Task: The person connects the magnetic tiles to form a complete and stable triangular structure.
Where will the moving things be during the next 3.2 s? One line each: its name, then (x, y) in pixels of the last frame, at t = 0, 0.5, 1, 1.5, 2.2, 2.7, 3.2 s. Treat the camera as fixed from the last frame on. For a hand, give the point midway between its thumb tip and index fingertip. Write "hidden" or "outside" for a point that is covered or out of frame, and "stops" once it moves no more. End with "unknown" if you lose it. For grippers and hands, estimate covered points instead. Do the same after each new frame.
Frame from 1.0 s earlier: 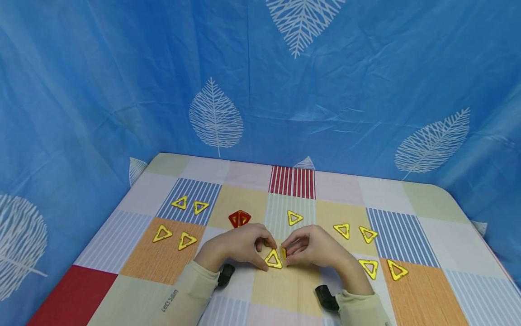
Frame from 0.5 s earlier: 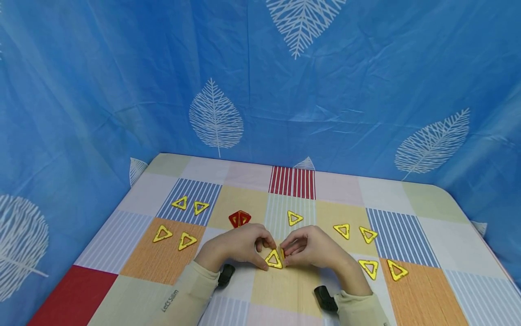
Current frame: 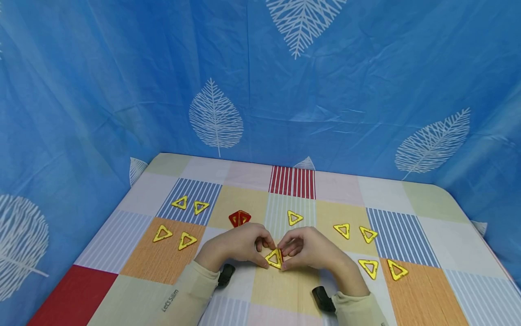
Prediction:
yellow and red triangular magnetic tile: hidden hidden (216, 245) (216, 245) (217, 243) (221, 242) (228, 245)
left hand: (272, 260) (271, 256) (257, 234) (227, 230) (215, 245) stops

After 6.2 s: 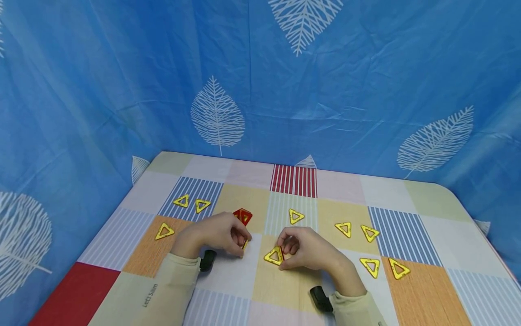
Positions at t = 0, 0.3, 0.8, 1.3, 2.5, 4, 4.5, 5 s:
yellow and red triangular magnetic tile: (282, 254) (282, 252) (282, 252) (280, 249) (277, 249) (272, 246) stops
yellow and red triangular magnetic tile: (245, 245) (250, 243) (258, 241) (266, 242) (269, 245) (267, 253) stops
left hand: (249, 250) (254, 247) (262, 245) (269, 245) (272, 248) (273, 255) stops
right hand: (281, 260) (280, 258) (281, 257) (281, 255) (279, 258) (300, 240) (333, 229) (353, 224)

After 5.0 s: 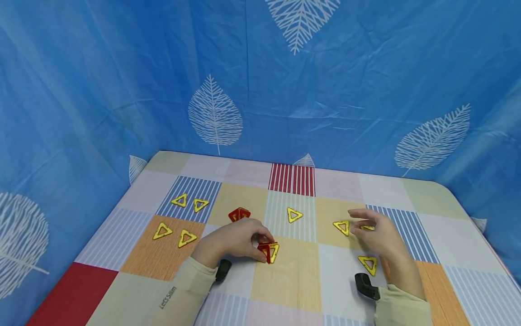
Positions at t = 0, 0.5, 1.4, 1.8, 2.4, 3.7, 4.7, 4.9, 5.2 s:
yellow and red triangular magnetic tile: (343, 226) (343, 226) (344, 227) (341, 226) (340, 226) (308, 232) (279, 243) stops
right hand: (351, 222) (349, 225) (342, 226) (339, 228) (338, 228) (307, 236) (280, 250) stops

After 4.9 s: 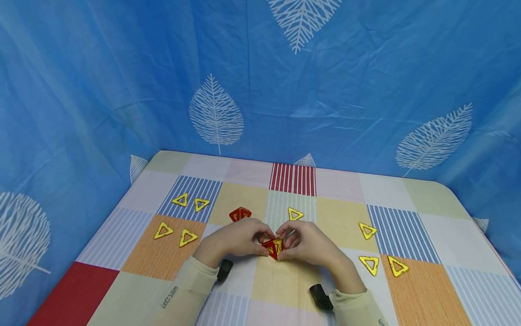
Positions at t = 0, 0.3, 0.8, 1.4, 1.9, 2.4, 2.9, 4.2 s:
yellow and red triangular magnetic tile: (276, 247) (275, 247) (274, 242) (272, 237) (268, 231) stops
yellow and red triangular magnetic tile: (271, 242) (272, 242) (272, 238) (268, 234) (264, 227) stops
yellow and red triangular magnetic tile: (271, 249) (271, 249) (270, 243) (266, 237) (262, 231) stops
yellow and red triangular magnetic tile: (279, 244) (278, 245) (277, 241) (274, 237) (270, 230) stops
yellow and red triangular magnetic tile: (295, 215) (295, 215) (295, 215) (295, 215) (295, 215) (295, 215) (295, 215) (291, 225)
left hand: (272, 249) (272, 249) (276, 241) (273, 241) (269, 234) stops
right hand: (279, 249) (279, 251) (281, 248) (288, 241) (315, 229) (308, 219) (301, 215) (290, 228)

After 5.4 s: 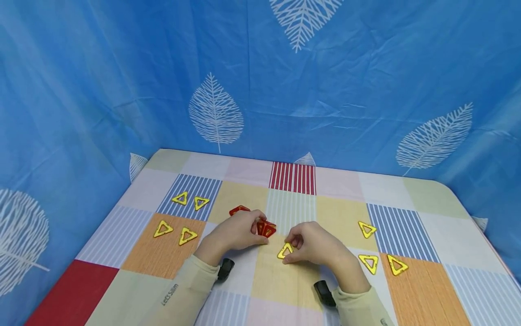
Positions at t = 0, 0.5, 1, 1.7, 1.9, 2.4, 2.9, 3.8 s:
yellow and red triangular magnetic tile: (370, 263) (370, 263) (370, 263) (370, 263) (370, 263) (370, 263) (366, 259) (362, 256)
left hand: (268, 232) (270, 225) (279, 244) (283, 253) stops
right hand: (286, 255) (285, 253) (307, 239) (356, 248) (367, 254) (374, 262) (372, 261) (368, 259)

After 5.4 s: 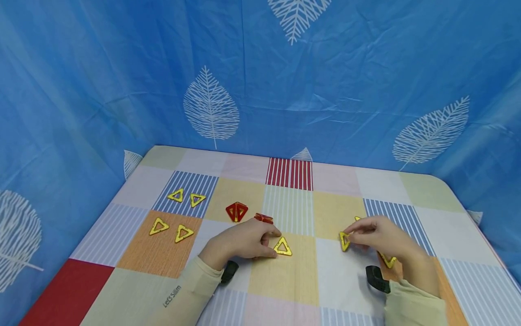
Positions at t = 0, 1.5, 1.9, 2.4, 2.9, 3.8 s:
yellow and red triangular magnetic tile: (344, 241) (305, 241) (297, 242) (291, 242) stops
right hand: (348, 237) (305, 246) (298, 247) (292, 247) (289, 249) (289, 251)

